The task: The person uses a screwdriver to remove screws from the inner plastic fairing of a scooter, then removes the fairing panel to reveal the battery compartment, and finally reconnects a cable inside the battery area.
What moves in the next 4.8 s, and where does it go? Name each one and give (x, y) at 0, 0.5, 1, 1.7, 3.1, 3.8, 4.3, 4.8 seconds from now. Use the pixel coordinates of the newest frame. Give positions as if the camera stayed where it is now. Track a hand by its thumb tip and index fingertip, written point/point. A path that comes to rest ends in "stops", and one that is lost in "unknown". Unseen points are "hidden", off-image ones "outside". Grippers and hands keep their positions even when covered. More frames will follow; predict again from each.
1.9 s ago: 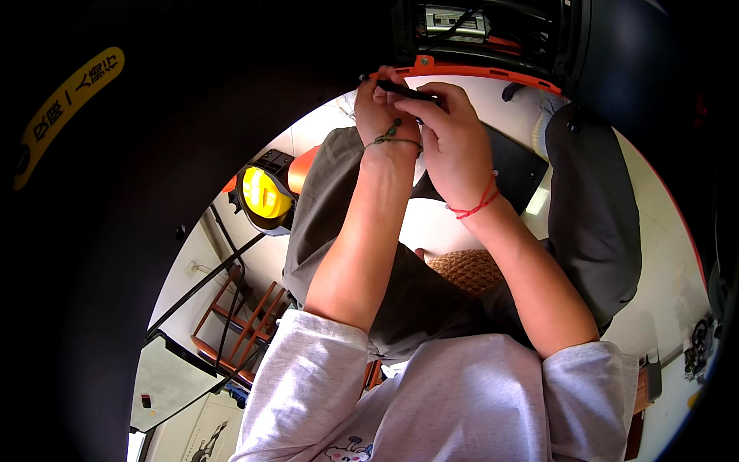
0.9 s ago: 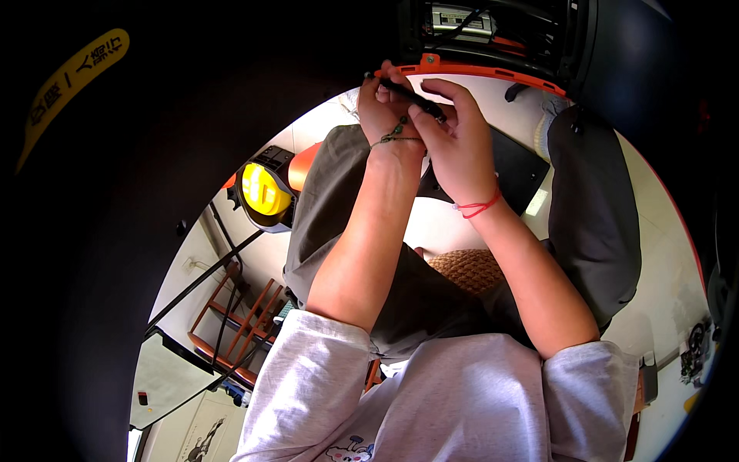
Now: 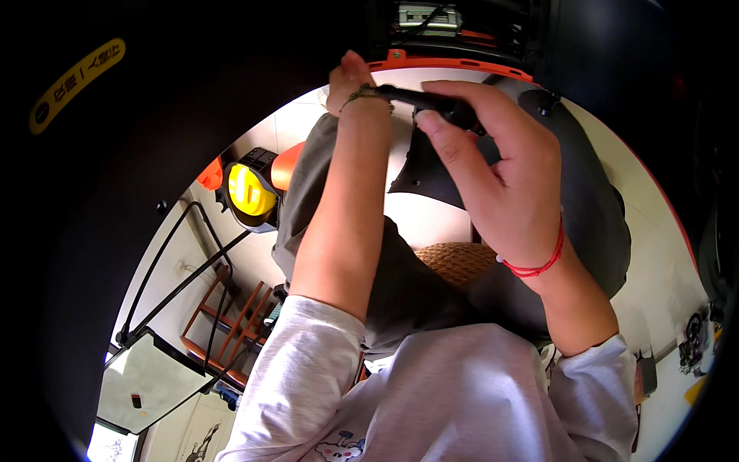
black L-shaped screwdriver: (425, 102) (438, 120) (449, 98) (595, 38) outside outside outside outside
left hand: (336, 65)/(349, 62) (353, 67)/(364, 67) (378, 62)/(389, 63) (528, 88)/(535, 101) (559, 166)/(552, 169) (563, 166)/(553, 172) (559, 168)/(556, 169) (557, 170)/(556, 169)
right hand: (433, 121)/(436, 88) (429, 138)/(441, 106) (445, 112)/(451, 83) (639, 14)/(608, 5) outside outside outside unknown

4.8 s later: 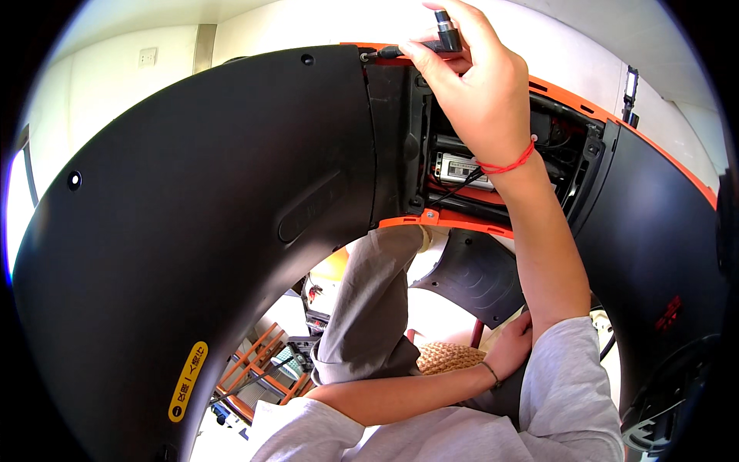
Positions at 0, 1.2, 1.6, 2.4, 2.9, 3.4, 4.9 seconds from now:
black L-shaped screwdriver: (418, 47) (408, 41) (400, 42) (375, 50) (376, 55) (389, 47) hidden
right hand: (415, 39)/(437, 3) (408, 27)/(428, 7) (408, 36)/(410, 16) (430, 22)/outside outside (423, 21)/(431, 8) (411, 30)/(417, 23)

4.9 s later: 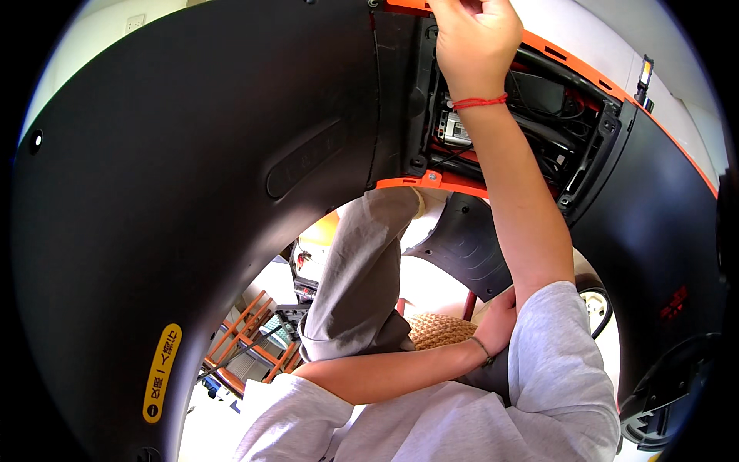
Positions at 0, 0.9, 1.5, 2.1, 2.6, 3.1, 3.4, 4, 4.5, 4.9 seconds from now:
black L-shaped screwdriver: hidden outside (501, 3) outside outside outside outside outside outside outside

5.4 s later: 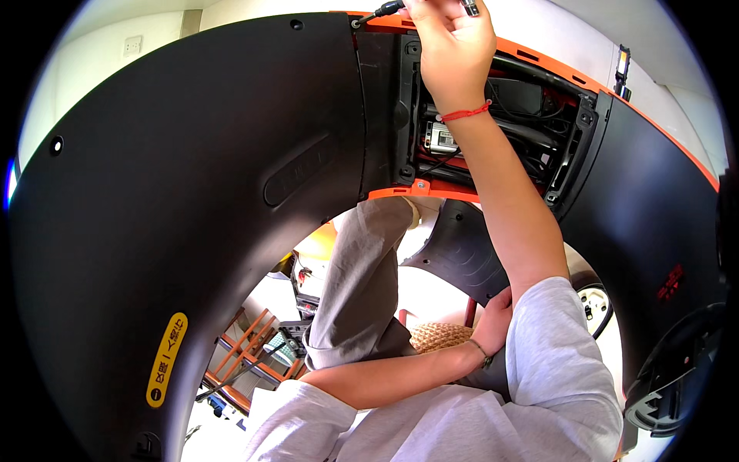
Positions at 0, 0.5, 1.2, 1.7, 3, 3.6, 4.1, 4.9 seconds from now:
black L-shaped screwdriver: (396, 6) (388, 7) (413, 5) (412, 10) (362, 13) (356, 8) (352, 6) (360, 18)
right hand: outside outside (382, 5)/outside outside (363, 26)/(373, 19) (364, 18)/(364, 12) (363, 17)/(363, 7) (366, 17)/(367, 16)

